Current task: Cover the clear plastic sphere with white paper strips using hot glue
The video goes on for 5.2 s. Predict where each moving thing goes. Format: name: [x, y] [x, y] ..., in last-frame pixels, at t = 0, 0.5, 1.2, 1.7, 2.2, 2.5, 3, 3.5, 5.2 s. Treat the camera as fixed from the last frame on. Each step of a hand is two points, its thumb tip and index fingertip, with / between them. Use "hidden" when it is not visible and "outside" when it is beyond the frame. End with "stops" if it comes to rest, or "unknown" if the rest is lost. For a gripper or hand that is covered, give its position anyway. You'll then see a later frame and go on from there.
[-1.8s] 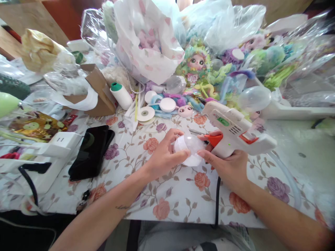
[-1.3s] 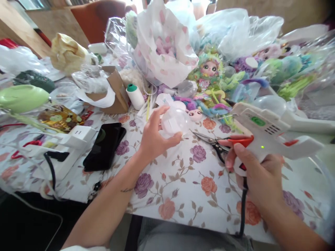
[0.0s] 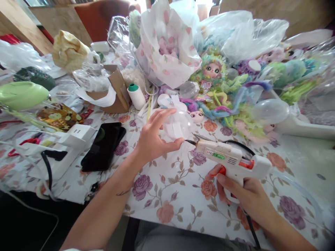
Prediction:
clear plastic sphere with white paper strips: [178, 125] [179, 125] [179, 127] [179, 127] [180, 126] [179, 126] [180, 126] [179, 126] [201, 149]
white hot glue gun with red trigger: [232, 160] [233, 159] [231, 159] [231, 159] [230, 159] [229, 160] [231, 159] [230, 159] [284, 146]
left hand: [183, 139]/[178, 112] [182, 139]/[177, 112] [183, 140]/[179, 114] [183, 140]/[179, 114] [182, 140]/[179, 114] [182, 140]/[180, 114] [183, 140]/[180, 114] [182, 140]/[180, 115] [199, 147]/[199, 137]
right hand: [213, 170]/[212, 183] [214, 168]/[215, 184] [214, 169]/[219, 192] [213, 167]/[218, 194] [213, 170]/[221, 194] [212, 170]/[225, 198] [215, 169]/[219, 194] [213, 170]/[222, 195] [232, 154]/[239, 159]

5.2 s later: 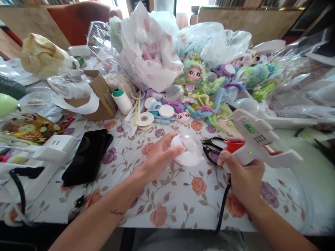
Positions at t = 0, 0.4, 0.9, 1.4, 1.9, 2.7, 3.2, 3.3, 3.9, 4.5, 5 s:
white hot glue gun with red trigger: [254, 138] [229, 125] [220, 136] [215, 135] [214, 134] [211, 133] [211, 133] [210, 132] [212, 134] stops
left hand: [185, 146]/[185, 138] [183, 146]/[182, 139] [188, 151]/[184, 135] [188, 153]/[182, 136] [188, 154]/[182, 138] [189, 157]/[185, 138] [188, 156]/[185, 137] [188, 157]/[186, 138] [189, 159]/[189, 138] [191, 156]/[189, 136] [192, 155]/[190, 135]
right hand: [216, 150]/[222, 154] [198, 144]/[207, 145] [190, 154]/[200, 143] [190, 156]/[199, 153] [190, 156]/[202, 160] [189, 157]/[195, 148] [189, 157]/[194, 147] [189, 157]/[194, 142] [188, 159]/[193, 146] [189, 156]/[194, 148] [191, 156]/[199, 157]

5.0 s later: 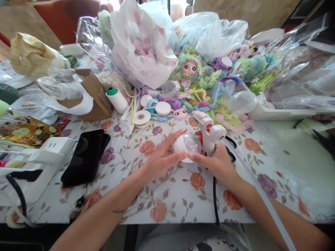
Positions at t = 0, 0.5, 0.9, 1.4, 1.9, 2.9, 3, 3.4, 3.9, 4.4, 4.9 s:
left hand: [189, 151]/[187, 131] [186, 152]/[186, 133] [183, 157]/[183, 136] [187, 153]/[186, 133] [190, 151]/[186, 129] [190, 157]/[185, 132] [188, 153]/[185, 132] [183, 148]/[180, 137] [181, 142]/[182, 134] [186, 153]/[183, 133] [186, 152]/[178, 138]
right hand: [187, 152]/[196, 153] [186, 154]/[190, 141] [184, 158]/[193, 150] [187, 155]/[193, 140] [188, 153]/[195, 136] [187, 152]/[193, 141] [187, 152]/[194, 143] [181, 159]/[190, 143] [183, 157]/[193, 148] [184, 156]/[194, 148] [183, 158]/[191, 144]

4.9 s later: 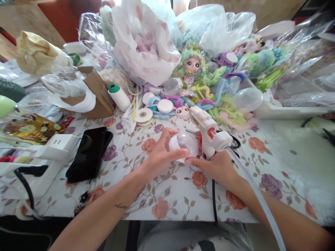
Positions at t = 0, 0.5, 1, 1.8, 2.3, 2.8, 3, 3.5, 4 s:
white hot glue gun with red trigger: [209, 132] [208, 133] [223, 125] [216, 129] [214, 131] [210, 133] [217, 127] [218, 125] [217, 123]
left hand: [188, 150]/[180, 136] [175, 132]/[181, 135] [195, 154]/[183, 136] [184, 146]/[186, 148] [180, 141]/[181, 148] [160, 124]/[158, 127] [154, 119]/[146, 120] [151, 119]/[150, 120] [188, 149]/[191, 133]
right hand: [185, 156]/[194, 143] [184, 156]/[193, 143] [197, 142]/[204, 145] [187, 148]/[193, 134] [184, 150]/[191, 135] [185, 150]/[192, 136] [189, 147]/[195, 135] [191, 144]/[197, 134] [194, 139]/[197, 134]

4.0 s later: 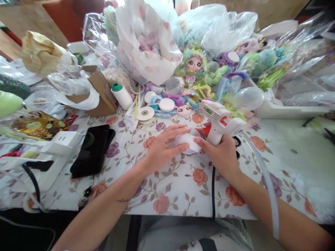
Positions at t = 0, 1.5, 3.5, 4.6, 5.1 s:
clear plastic sphere with white paper strips: [188, 141] [182, 133] [159, 114] [162, 116] [163, 116]
white hot glue gun with red trigger: [218, 121] [235, 124] [218, 140] [211, 147] [211, 147]
left hand: [190, 146]/[192, 130] [181, 132]/[178, 120] [170, 128]/[153, 100] [176, 133]/[158, 101] [176, 133]/[159, 100]
right hand: [195, 137]/[198, 132] [197, 139]/[207, 125] [200, 155]/[196, 153] [196, 158]/[200, 169] [195, 161]/[200, 170]

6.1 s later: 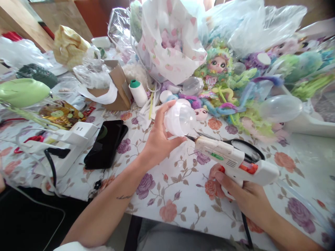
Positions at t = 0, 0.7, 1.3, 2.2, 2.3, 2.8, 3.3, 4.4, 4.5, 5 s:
clear plastic sphere with white paper strips: [180, 118] [180, 118] [179, 118] [179, 118] [179, 118] [178, 117] [200, 141] [209, 157] stops
white hot glue gun with red trigger: [233, 159] [235, 159] [232, 160] [233, 159] [232, 159] [230, 158] [290, 143] [264, 143] [264, 143] [258, 147]
left hand: [191, 138]/[175, 102] [191, 137]/[175, 101] [193, 137]/[175, 100] [192, 138]/[175, 101] [192, 138]/[175, 102] [192, 135]/[173, 98] [206, 154]/[196, 125] [216, 172]/[205, 144] [216, 174]/[205, 145] [218, 176]/[204, 148]
right hand: [214, 167]/[219, 186] [213, 169]/[220, 184] [214, 168]/[217, 187] [214, 167]/[219, 185] [214, 167]/[218, 185] [213, 167]/[211, 171] [242, 148]/[242, 140] [222, 157]/[230, 166] [222, 157]/[228, 164] [218, 160]/[224, 161]

